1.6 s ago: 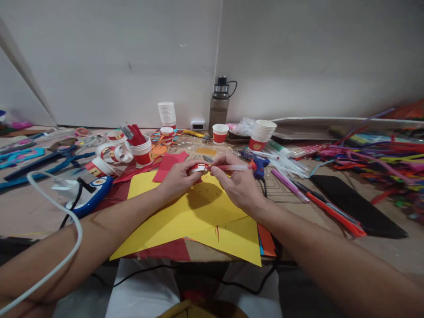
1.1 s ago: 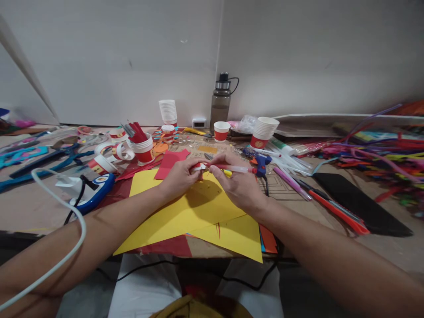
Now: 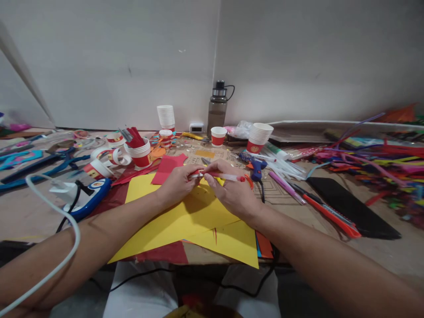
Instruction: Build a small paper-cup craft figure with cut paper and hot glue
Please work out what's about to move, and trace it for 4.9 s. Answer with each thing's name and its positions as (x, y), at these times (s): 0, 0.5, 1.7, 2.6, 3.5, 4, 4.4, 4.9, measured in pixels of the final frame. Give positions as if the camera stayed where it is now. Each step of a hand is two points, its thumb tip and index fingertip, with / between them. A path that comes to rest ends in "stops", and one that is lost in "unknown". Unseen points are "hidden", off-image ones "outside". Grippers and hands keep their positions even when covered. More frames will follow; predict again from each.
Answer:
white paper cup base: (199, 174) (199, 174) (184, 157) (199, 162) (199, 173) (196, 168) (199, 169) (200, 170)
round red paper lid: (195, 175) (195, 175) (188, 149) (208, 159) (201, 169) (199, 166) stops
clear pen with red end: (226, 177) (227, 176) (220, 190) (220, 177) (222, 189) (237, 180) (243, 172) (241, 172)
left hand: (204, 177)/(209, 171) (204, 177)/(210, 171) (188, 153)/(189, 147) (196, 153)/(201, 153) (206, 177)/(208, 169) (200, 171)/(201, 164) (201, 173)/(202, 165) (201, 175)/(207, 165)
right hand: (206, 175)/(205, 175) (207, 174)/(207, 176) (204, 182)/(201, 180) (199, 173)/(203, 164) (207, 174)/(205, 165) (213, 167)/(213, 162) (215, 164)/(214, 165) (214, 165)/(213, 167)

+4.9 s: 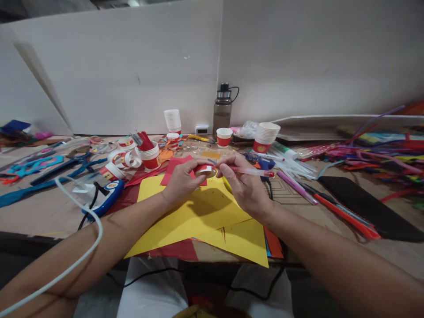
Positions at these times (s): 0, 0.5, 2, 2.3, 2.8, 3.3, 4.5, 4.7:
clear pen with red end: (248, 171) (246, 171) (246, 168) (250, 167) (245, 172) (243, 172) (242, 175) (238, 181)

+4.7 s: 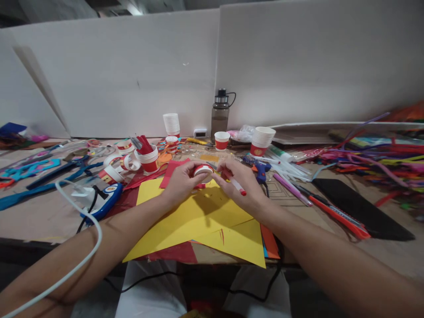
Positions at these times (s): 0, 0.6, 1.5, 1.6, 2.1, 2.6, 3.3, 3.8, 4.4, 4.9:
white paper cup base: (203, 173) (210, 179) (212, 179) (209, 185) (199, 167) (196, 164) (195, 162) (196, 160) (187, 149) (190, 152)
round red paper lid: (205, 167) (204, 174) (205, 204) stops
clear pen with red end: (235, 184) (237, 185) (254, 192) (254, 198) (230, 194) (226, 198) (218, 206) stops
yellow and red handled scissors: (222, 174) (222, 174) (222, 174) (222, 174) (222, 174) (222, 174) (226, 176) (233, 156) (210, 178) (210, 179)
left hand: (209, 174)/(209, 168) (212, 176)/(215, 167) (209, 167)/(217, 167) (213, 173)/(218, 167) (198, 159)/(200, 158) (194, 163)/(194, 159) (197, 161)/(194, 159) (197, 162)/(193, 162) (189, 153)/(189, 147) (190, 157)/(195, 149)
right hand: (215, 176)/(219, 175) (220, 174)/(218, 177) (221, 170)/(218, 171) (217, 175)/(215, 176) (208, 189)/(208, 182) (218, 196)/(206, 189) (237, 185)/(233, 180) (231, 171)/(228, 147) (216, 187)/(218, 190) (215, 186)/(218, 192)

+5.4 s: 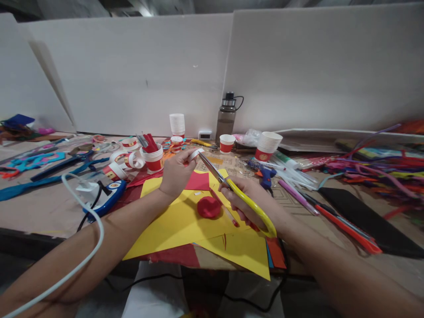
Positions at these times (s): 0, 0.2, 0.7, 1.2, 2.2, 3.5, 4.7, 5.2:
white paper cup base: (197, 154) (197, 154) (197, 154) (195, 152) (196, 154) (196, 160) (192, 162) (191, 163)
yellow and red handled scissors: (225, 182) (225, 182) (225, 182) (223, 182) (226, 181) (235, 169) (231, 172) (231, 173)
left hand: (195, 159)/(201, 150) (196, 159)/(201, 150) (196, 159)/(201, 151) (196, 156)/(198, 151) (198, 157)/(200, 150) (200, 155)/(197, 157) stops
right hand: (221, 190)/(222, 196) (221, 189)/(222, 195) (222, 192)/(223, 197) (219, 196)/(226, 197) (222, 190)/(230, 197) (231, 178)/(224, 169) (234, 182)/(228, 169) (233, 183)/(226, 170)

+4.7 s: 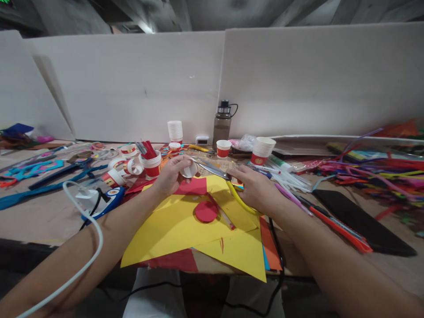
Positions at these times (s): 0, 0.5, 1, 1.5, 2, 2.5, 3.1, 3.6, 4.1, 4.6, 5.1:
white paper cup base: (189, 168) (188, 169) (190, 170) (190, 171) (190, 170) (188, 172) (189, 173) (189, 173) (192, 169) (207, 178) (194, 166)
left hand: (193, 161)/(192, 163) (192, 161)/(192, 163) (194, 162)/(194, 165) (194, 163)/(195, 168) (195, 163)/(194, 169) (193, 164)/(193, 168) (193, 165)/(193, 168) (194, 165)/(193, 169) (196, 163)/(195, 165) (214, 181)/(211, 183) (198, 169)/(194, 168)

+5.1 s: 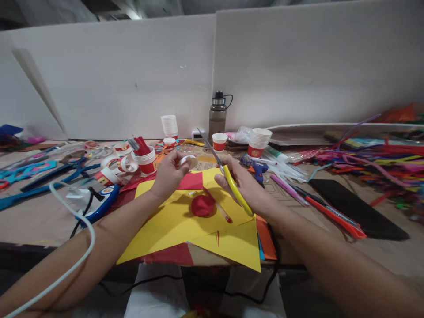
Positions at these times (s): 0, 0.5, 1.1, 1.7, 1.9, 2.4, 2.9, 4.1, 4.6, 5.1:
white paper cup base: (187, 161) (183, 156) (189, 159) (204, 170) (205, 170) (188, 157) (182, 150) (188, 154) (188, 156) (185, 153)
yellow and red handled scissors: (222, 164) (215, 178) (225, 167) (227, 161) (223, 163) (226, 164) (216, 178) (212, 179) stops
left hand: (192, 163)/(188, 162) (187, 159)/(190, 151) (192, 158)/(187, 154) (209, 175)/(204, 169) (211, 176)/(207, 173) (193, 158)/(191, 154) (186, 153)/(186, 144) (188, 159)/(192, 149) (189, 160)/(193, 150) (187, 156)/(190, 148)
right hand: (214, 177)/(214, 169) (211, 189)/(219, 195) (215, 175)/(217, 173) (210, 176)/(216, 159) (211, 179)/(215, 160) (215, 178)/(217, 163) (210, 187)/(215, 193) (206, 189)/(217, 198) (209, 187)/(214, 198) (207, 195)/(215, 196)

